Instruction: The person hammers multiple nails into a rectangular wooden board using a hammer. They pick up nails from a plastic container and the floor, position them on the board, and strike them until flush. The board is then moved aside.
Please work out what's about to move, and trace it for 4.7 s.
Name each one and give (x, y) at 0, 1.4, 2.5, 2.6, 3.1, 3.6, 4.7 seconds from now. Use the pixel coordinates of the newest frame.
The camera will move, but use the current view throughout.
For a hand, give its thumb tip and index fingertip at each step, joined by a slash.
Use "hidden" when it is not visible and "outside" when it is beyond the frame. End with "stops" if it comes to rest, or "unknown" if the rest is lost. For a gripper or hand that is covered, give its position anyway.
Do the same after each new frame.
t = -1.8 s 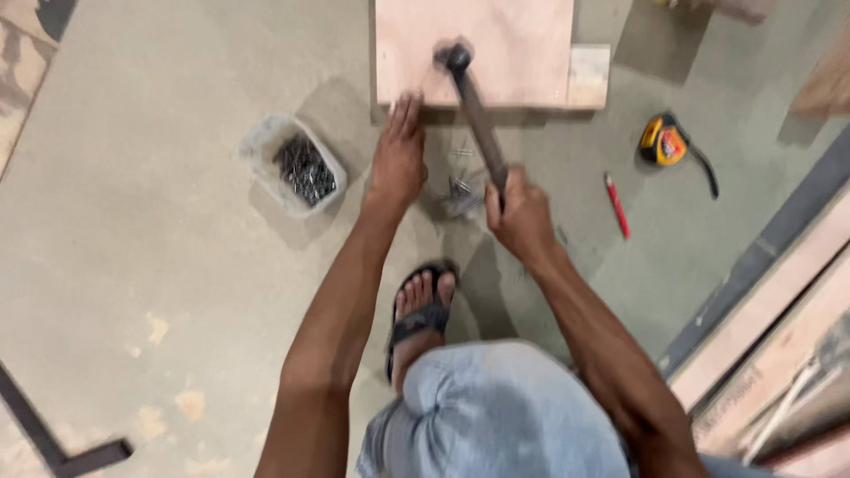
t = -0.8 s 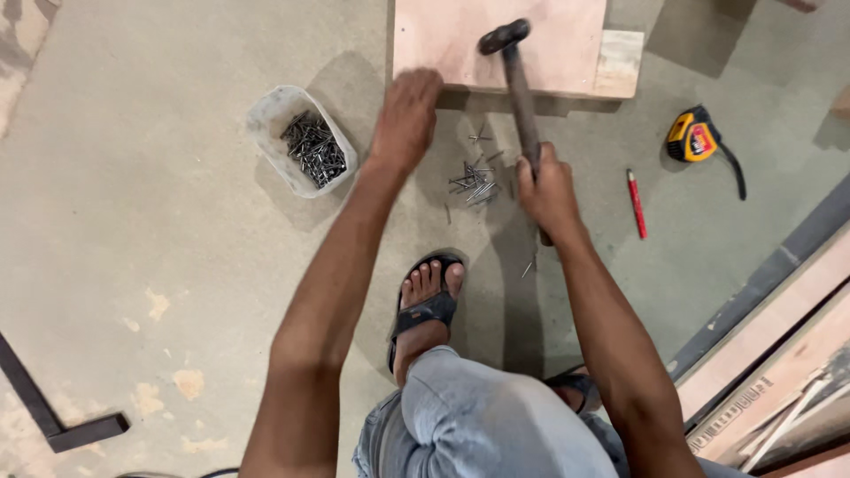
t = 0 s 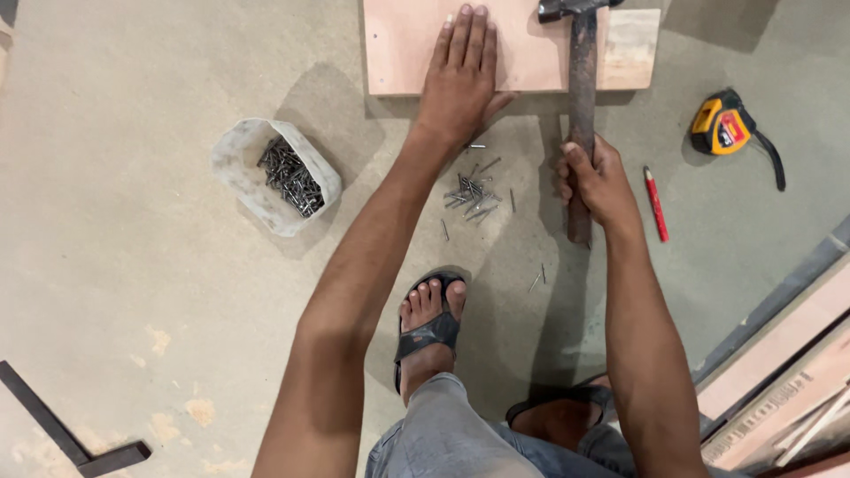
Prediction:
ball-peen hammer with wooden handle: (582, 93) (577, 80) (592, 46) (623, 20) (807, 50) outside (603, 63)
steel nail: hidden (491, 75) (512, 20) (511, 19) (510, 25) (500, 37) (500, 37)
left hand: (512, 92)/(487, 23) (485, 81)/(493, 61) (506, 30)/(507, 15) (506, 29)/(506, 17) (503, 36)/(503, 24) (477, 64)/(478, 43) (449, 127)/(478, 77)
right hand: (565, 142)/(563, 150) (563, 141)/(563, 149) (586, 128)/(597, 121) (611, 131)/(632, 116) (642, 165)/(659, 154) (732, 167)/(704, 161) (575, 168)/(590, 155)

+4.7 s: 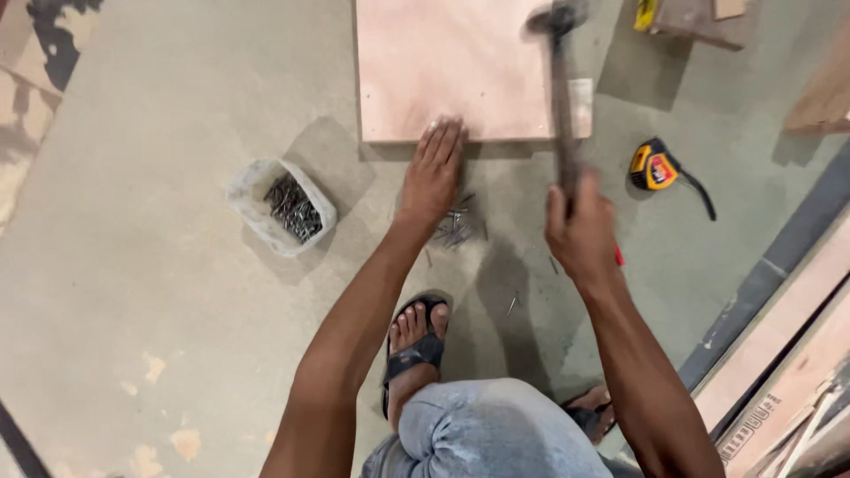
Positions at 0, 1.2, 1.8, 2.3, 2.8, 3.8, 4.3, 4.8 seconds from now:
ball-peen hammer with wooden handle: (562, 106) (529, 124) (535, 131) (538, 137) (536, 142) stops
left hand: (442, 162)/(466, 122) (448, 157)/(467, 123) (443, 177)/(451, 166) (465, 202)/(467, 197) (465, 211)/(460, 208) (453, 207)/(443, 191) (427, 189)/(430, 181) (442, 207)/(443, 199)
right hand: (547, 188)/(558, 177) (530, 183)/(546, 182) (528, 183)/(539, 179) stops

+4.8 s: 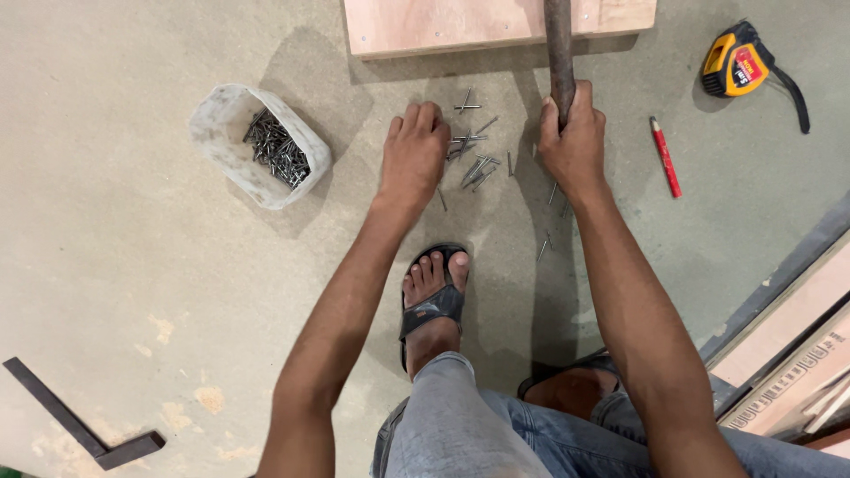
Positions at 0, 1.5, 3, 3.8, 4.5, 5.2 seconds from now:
ball-peen hammer with wooden handle: (559, 56) outside outside (510, 16) (488, 37) (638, 70)
left hand: (444, 143)/(446, 134) outside (427, 90)/(420, 38) (423, 89)/(420, 33) stops
right hand: (549, 101)/(560, 96) (550, 73)/(566, 54) (553, 108)/(564, 96) (518, 105)/(537, 92) (503, 109)/(514, 105) (525, 116)/(536, 107)

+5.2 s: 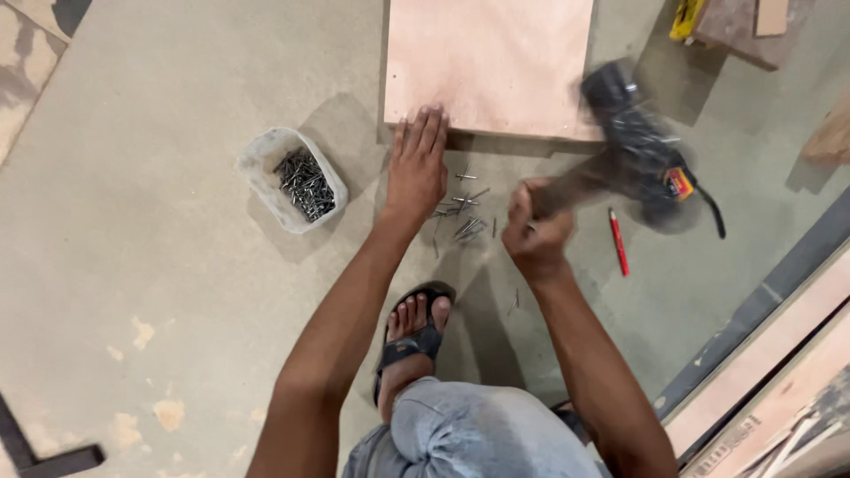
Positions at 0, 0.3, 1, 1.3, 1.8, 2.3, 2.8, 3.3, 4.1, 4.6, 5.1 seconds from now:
ball-peen hammer with wooden handle: (600, 173) (509, 109) (667, 178) (692, 168) (678, 151) (664, 182) stops
bunch of loose steel nails: (465, 216) (465, 216) (465, 216) (465, 216) (465, 216) (465, 216) (447, 233) (405, 209) (423, 221) stops
left hand: (433, 159)/(440, 112) (431, 160)/(443, 113) (452, 130)/(491, 90) (542, 150)/(556, 90) (463, 120)/(483, 70) (463, 215)/(448, 172) (392, 220)/(394, 187) (375, 226)/(359, 192) (377, 226)/(363, 190) (379, 227)/(369, 204) (374, 227)/(364, 191)
right hand: (518, 190)/(527, 185) (511, 175)/(523, 166) (647, 204)/(643, 206) (670, 178)/(664, 186) (616, 183)/(655, 161) (482, 259)/(521, 217) (430, 250)/(431, 195) (398, 220)/(391, 200) (424, 209)/(418, 199) (272, 198)/(258, 183) (419, 270)/(428, 201)

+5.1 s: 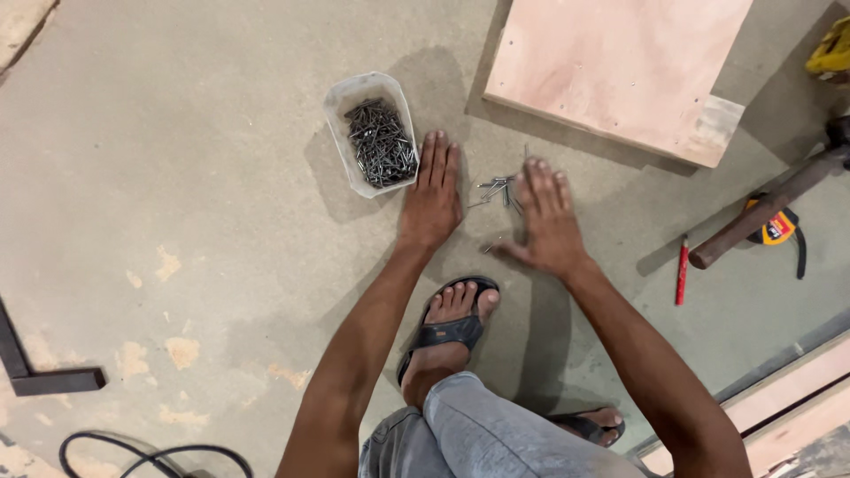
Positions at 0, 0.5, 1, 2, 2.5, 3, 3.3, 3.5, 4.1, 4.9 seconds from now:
clear plastic container of nails: (373, 134) (373, 134) (373, 134) (373, 134) (373, 134) (373, 134) (373, 134) (373, 134) (373, 134) (368, 115)
bunch of loose steel nails: (502, 190) (487, 185) (487, 177) (489, 191) (489, 191) (489, 186) (489, 181) (478, 171) (487, 179) hidden
left hand: (450, 184)/(449, 143) (438, 179)/(448, 140) (438, 180)/(447, 141) (443, 181)/(448, 143) (439, 177)/(446, 140) (470, 195)/(470, 173) (458, 187)/(466, 164) (449, 182)/(455, 161) (476, 181)/(475, 164) (361, 141)/(366, 148)
right hand: (491, 240)/(520, 168) (472, 187)/(479, 150) (490, 203)/(487, 161) (440, 148)/(438, 138) (503, 153)/(498, 140) (480, 209)/(501, 174) (476, 191)/(494, 164) (474, 184)/(483, 164) (498, 180)/(493, 165) (490, 204)/(486, 184)

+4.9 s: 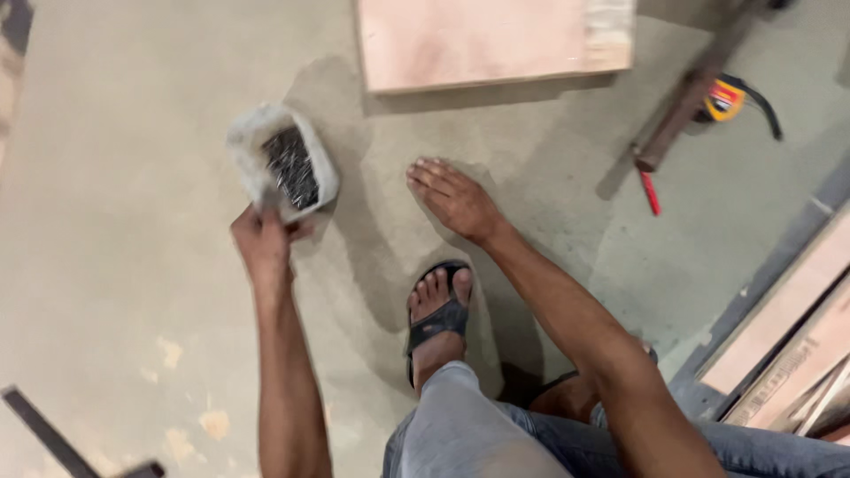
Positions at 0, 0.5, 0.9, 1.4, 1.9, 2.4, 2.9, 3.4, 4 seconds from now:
rectangular plywood board with battens: (475, 40) (475, 40) (475, 40) (475, 40) (475, 40) outside outside outside hidden
clear plastic container of nails: (283, 162) (553, 211) (568, 141) stops
left hand: (274, 191)/(288, 193) (516, 205)/(516, 184) outside outside outside outside outside outside outside
right hand: (424, 198)/(411, 182) (608, 196)/(614, 176) outside outside outside outside outside outside outside

